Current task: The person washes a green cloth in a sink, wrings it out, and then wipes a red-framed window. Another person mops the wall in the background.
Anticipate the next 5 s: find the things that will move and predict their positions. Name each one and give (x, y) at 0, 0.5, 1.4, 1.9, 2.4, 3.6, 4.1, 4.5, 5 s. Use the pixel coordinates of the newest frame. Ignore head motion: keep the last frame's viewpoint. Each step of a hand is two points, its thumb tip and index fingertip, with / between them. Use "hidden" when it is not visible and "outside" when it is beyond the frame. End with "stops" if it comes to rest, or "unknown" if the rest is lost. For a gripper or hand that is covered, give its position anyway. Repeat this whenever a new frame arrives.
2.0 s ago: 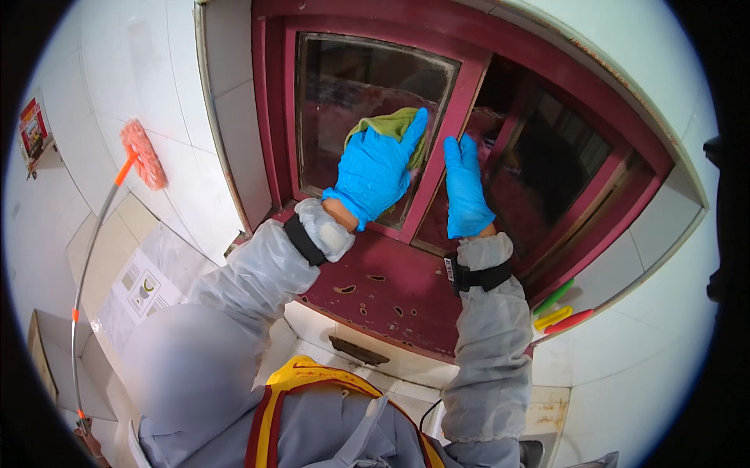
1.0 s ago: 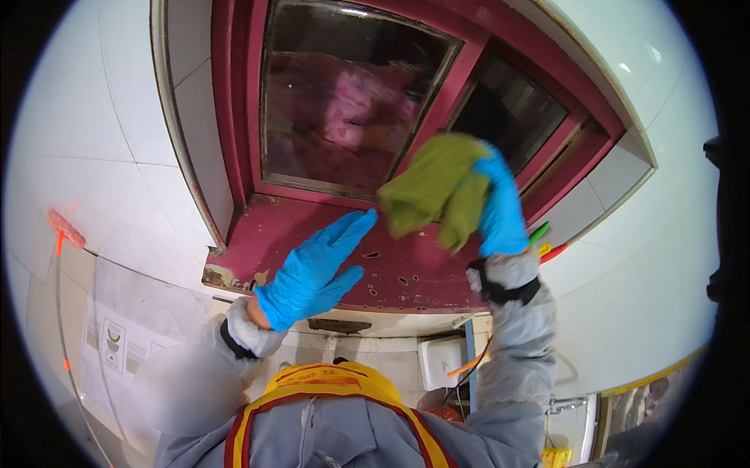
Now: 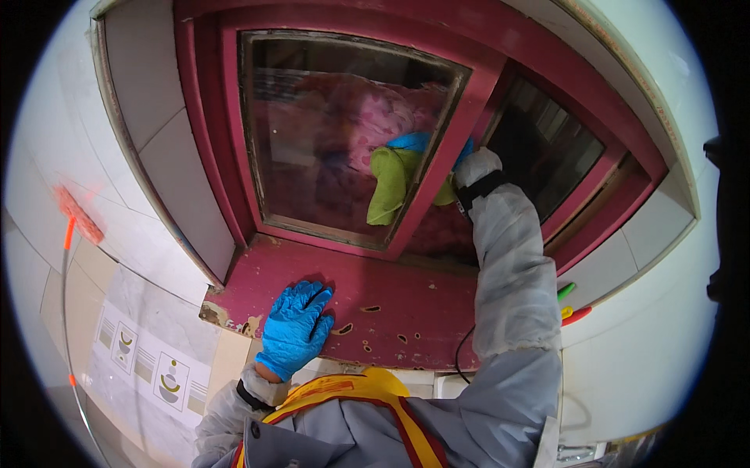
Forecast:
green cloth: (396, 179) (399, 127) (387, 116) (321, 113) (316, 196) (471, 212) (292, 277) (299, 165) (306, 249)
left hand: (329, 320)/(330, 295) (328, 318)/(328, 295) (327, 314)/(328, 295) (327, 314)/(329, 294) (327, 312)/(328, 294) (320, 328)/(327, 299) (284, 271)/(282, 222) (318, 189)/(295, 137) (309, 225)/(277, 192)
right hand: (466, 128)/(453, 129) (437, 94)/(415, 84) (431, 100)/(405, 79) (366, 76)/(340, 51) (334, 176)/(302, 159) (473, 188)/(467, 178) (481, 119)/(505, 102) (450, 102)/(469, 92) (444, 108)/(468, 93)

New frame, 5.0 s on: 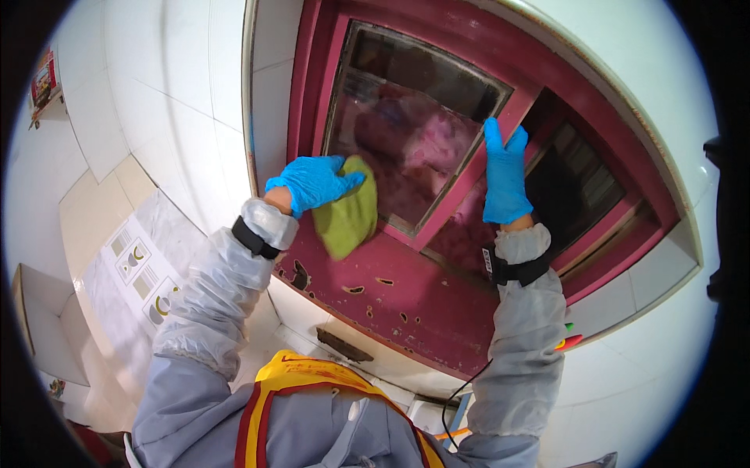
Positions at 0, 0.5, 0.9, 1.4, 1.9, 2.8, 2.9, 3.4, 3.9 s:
green cloth: (347, 211) (357, 146) (333, 145) (343, 121) (339, 30) (360, 64) (417, 91) (385, 208) (435, 121)
left hand: (357, 190)/(338, 158) (382, 166)/(363, 130) (385, 151)/(363, 113) (367, 144)/(346, 104) (375, 69)/(361, 27) (397, 87)/(399, 59) (441, 127)/(457, 101) (384, 230)/(402, 222) (437, 162)/(463, 138)
right hand: (491, 121)/(516, 120) (492, 122)/(504, 113) (492, 122)/(505, 114) (493, 124)/(504, 113) (484, 126)/(495, 117) (497, 128)/(498, 114) (502, 125)/(493, 116) (510, 119)/(504, 119) (499, 127)/(505, 121)

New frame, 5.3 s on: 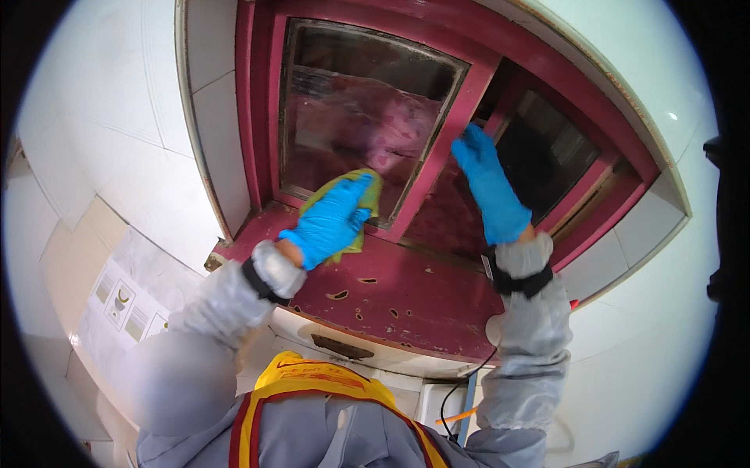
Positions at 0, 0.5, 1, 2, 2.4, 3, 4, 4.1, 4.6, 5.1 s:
green cloth: (349, 208) (449, 240) (397, 99) (402, 159) (399, 158) (337, 100) (411, 121) (413, 117) (320, 89) (343, 144)
left hand: (363, 209)/(373, 172) (322, 274)/(341, 246) (305, 265)/(309, 256) (298, 261)/(300, 254) stops
right hand: (459, 144)/(465, 126) (486, 202)/(472, 192) (491, 89)/(471, 76) (455, 139)/(434, 135) (464, 128)/(446, 122) (369, 88)/(349, 87) (444, 112)/(438, 92) (442, 110)/(435, 91) (359, 51)/(339, 50) (353, 97)/(334, 102)

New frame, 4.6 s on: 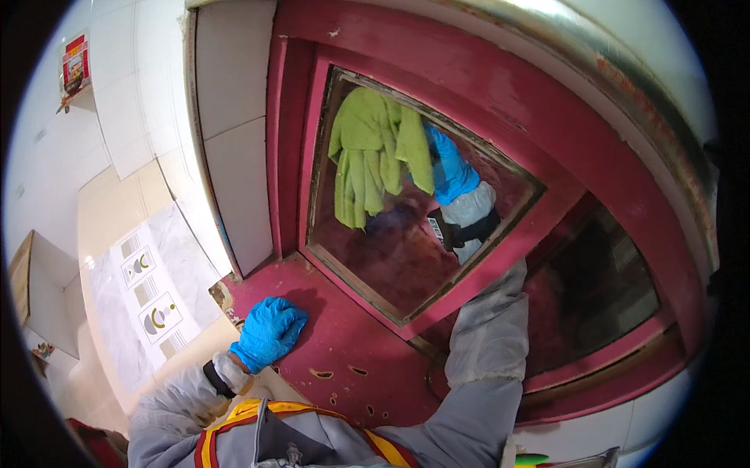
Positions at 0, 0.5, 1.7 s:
green cloth: (375, 150) (382, 221) (355, 248)
right hand: (428, 115)/(407, 108) (407, 171)/(385, 170) (369, 248)/(355, 233)

